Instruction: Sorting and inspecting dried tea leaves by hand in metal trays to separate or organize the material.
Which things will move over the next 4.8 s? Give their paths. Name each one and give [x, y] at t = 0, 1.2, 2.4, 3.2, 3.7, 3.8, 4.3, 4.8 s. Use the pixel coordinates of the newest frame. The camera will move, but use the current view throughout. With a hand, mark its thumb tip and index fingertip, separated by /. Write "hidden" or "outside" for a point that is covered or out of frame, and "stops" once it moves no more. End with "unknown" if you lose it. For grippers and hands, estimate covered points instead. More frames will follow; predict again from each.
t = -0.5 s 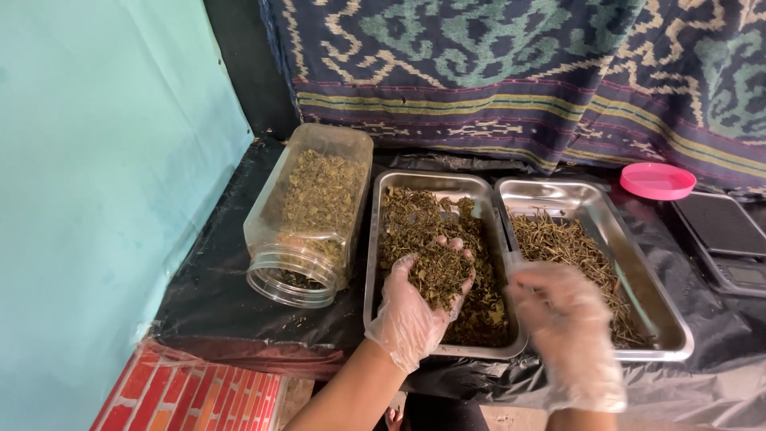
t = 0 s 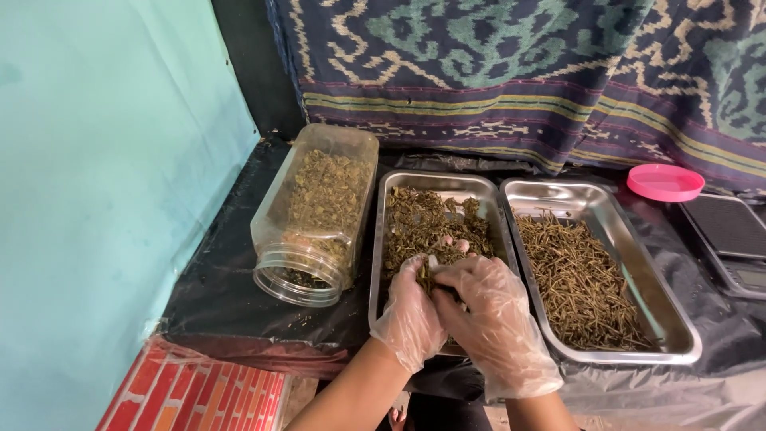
handful of dried tea leaves: [436, 266] [444, 277] [448, 281] [440, 280] [434, 276] stops
left hand: [423, 260]/[454, 266] [417, 251]/[446, 242] [433, 255]/[454, 253] [424, 256]/[451, 265] [416, 256]/[444, 250] [409, 256]/[442, 251] [414, 255]/[435, 239] [414, 254]/[436, 239]
right hand: [437, 292]/[437, 275] [483, 304]/[480, 267] [526, 254]/[525, 233] [456, 273]/[449, 256] [468, 286]/[457, 278] [460, 291]/[452, 276] [474, 268]/[464, 268] [562, 282]/[568, 265]

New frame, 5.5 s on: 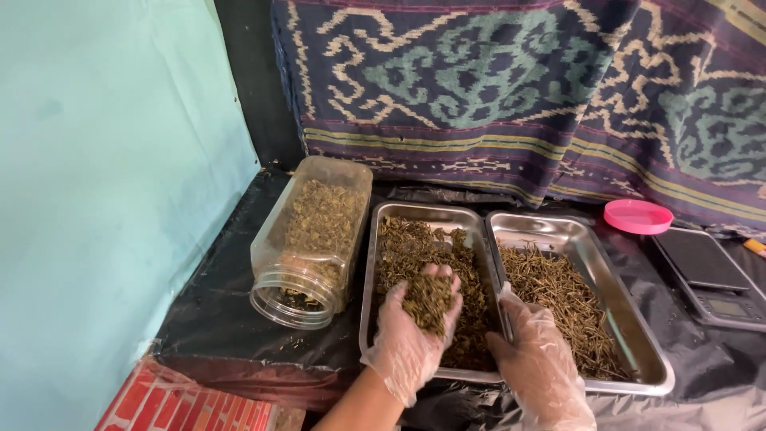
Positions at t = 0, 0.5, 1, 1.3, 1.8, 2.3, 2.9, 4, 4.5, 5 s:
handful of dried tea leaves: [427, 300] [435, 308] [427, 314] [437, 310] stops
left hand: [411, 285]/[433, 271] [415, 290]/[439, 276] [417, 289]/[444, 290] [421, 288]/[443, 278] [419, 294]/[442, 285] [418, 291]/[441, 282] [420, 288]/[443, 288] [419, 288]/[446, 276] stops
right hand: [489, 340]/[500, 294] [489, 336]/[497, 296] [443, 300]/[435, 292] [479, 305]/[472, 276] [496, 300]/[491, 281] [472, 301]/[462, 286] [482, 298]/[487, 289] [472, 310]/[467, 291] [481, 311]/[473, 291] [460, 320]/[453, 299]

